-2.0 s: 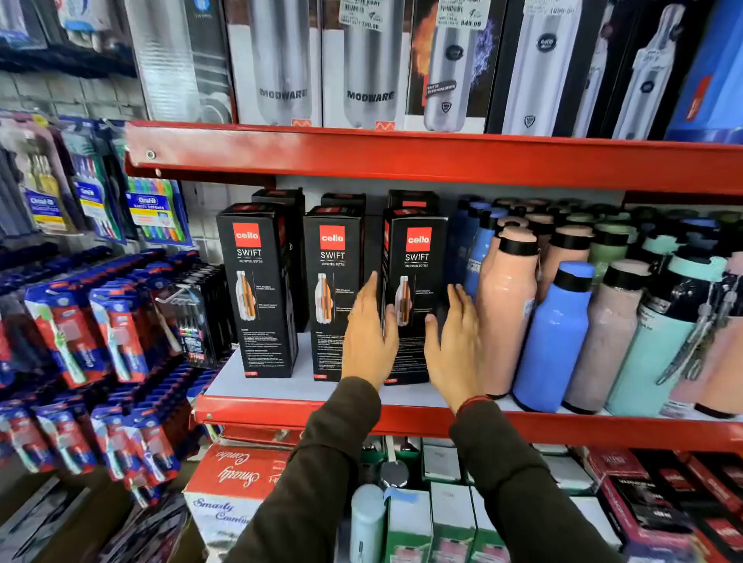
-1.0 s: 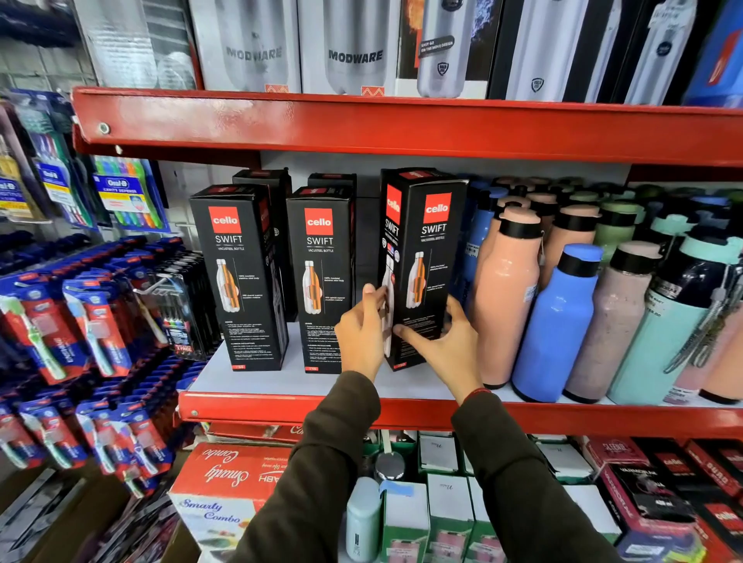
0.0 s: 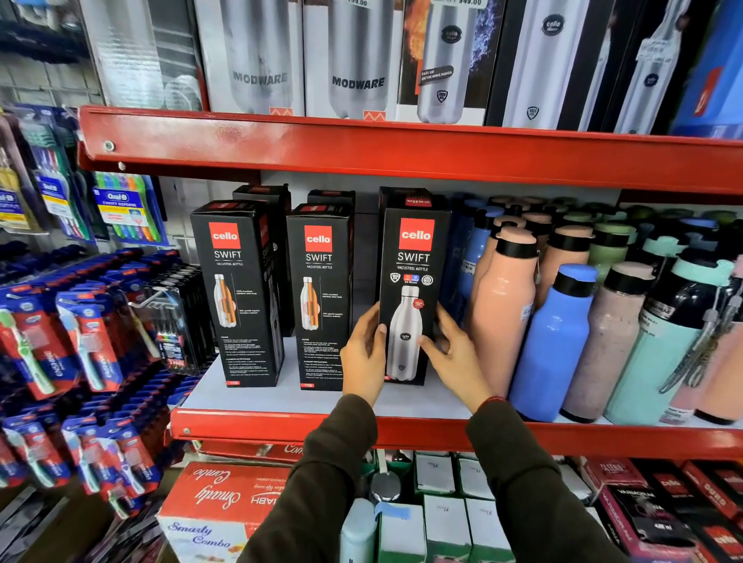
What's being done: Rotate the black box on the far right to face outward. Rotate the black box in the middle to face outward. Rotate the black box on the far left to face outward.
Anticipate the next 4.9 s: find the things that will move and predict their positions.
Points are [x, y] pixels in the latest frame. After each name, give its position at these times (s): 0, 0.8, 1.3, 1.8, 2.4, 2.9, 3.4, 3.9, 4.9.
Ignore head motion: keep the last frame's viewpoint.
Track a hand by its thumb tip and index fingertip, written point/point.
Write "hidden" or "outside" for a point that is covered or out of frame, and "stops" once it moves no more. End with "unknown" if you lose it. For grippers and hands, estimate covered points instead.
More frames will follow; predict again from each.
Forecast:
left hand: [382, 328]/[381, 305] [379, 341]/[373, 315] [331, 332]/[322, 301] [296, 337]/[294, 319] [269, 329]/[298, 326] [283, 335]/[285, 320] [291, 341]/[289, 322] [295, 345]/[287, 321] [214, 334]/[217, 313]
right hand: [421, 341]/[433, 302] [417, 345]/[430, 309] [383, 340]/[387, 318] [344, 349]/[349, 323] [299, 345]/[342, 314] [313, 349]/[353, 301] [330, 346]/[346, 306] [332, 347]/[346, 317] [254, 352]/[265, 319]

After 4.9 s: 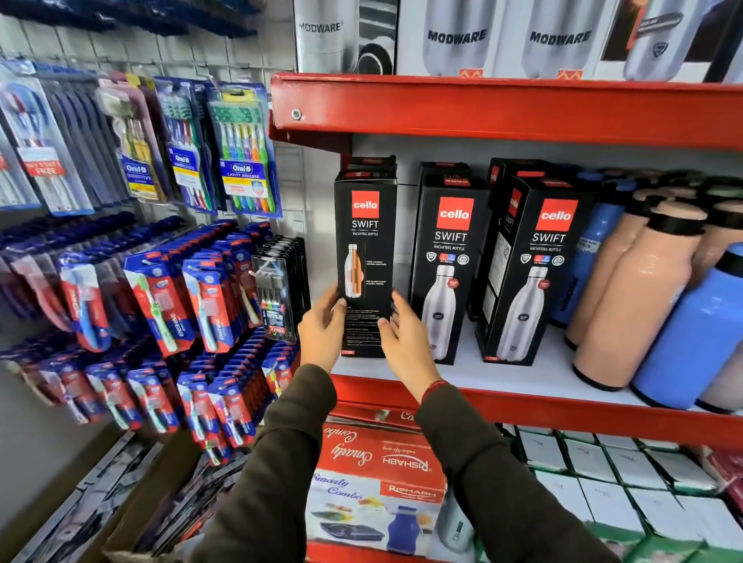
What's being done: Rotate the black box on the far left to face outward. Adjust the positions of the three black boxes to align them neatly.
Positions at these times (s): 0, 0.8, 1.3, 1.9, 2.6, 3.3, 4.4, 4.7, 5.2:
black Cello Swift bottle box: [447, 273] [447, 273] [447, 273] [447, 273] [447, 273] [447, 273] [452, 288] stops
black Cello Swift bottle box: [365, 266] [357, 265] [363, 263] [362, 270] [358, 282] stops
left hand: [342, 304]/[341, 284] [320, 294]/[320, 281] [334, 296]/[337, 278] [339, 302]/[340, 287] [334, 322]/[334, 307] [425, 310]/[419, 275] [424, 335]/[413, 314] [427, 338]/[414, 314] [543, 317]/[529, 277]
right hand: [382, 322]/[387, 291] [348, 321]/[380, 284] [376, 312]/[391, 272] [377, 307]/[385, 287] [374, 327]/[383, 306] [464, 308]/[478, 288] [474, 332]/[479, 311] [482, 334]/[482, 315] [558, 316]/[573, 296]

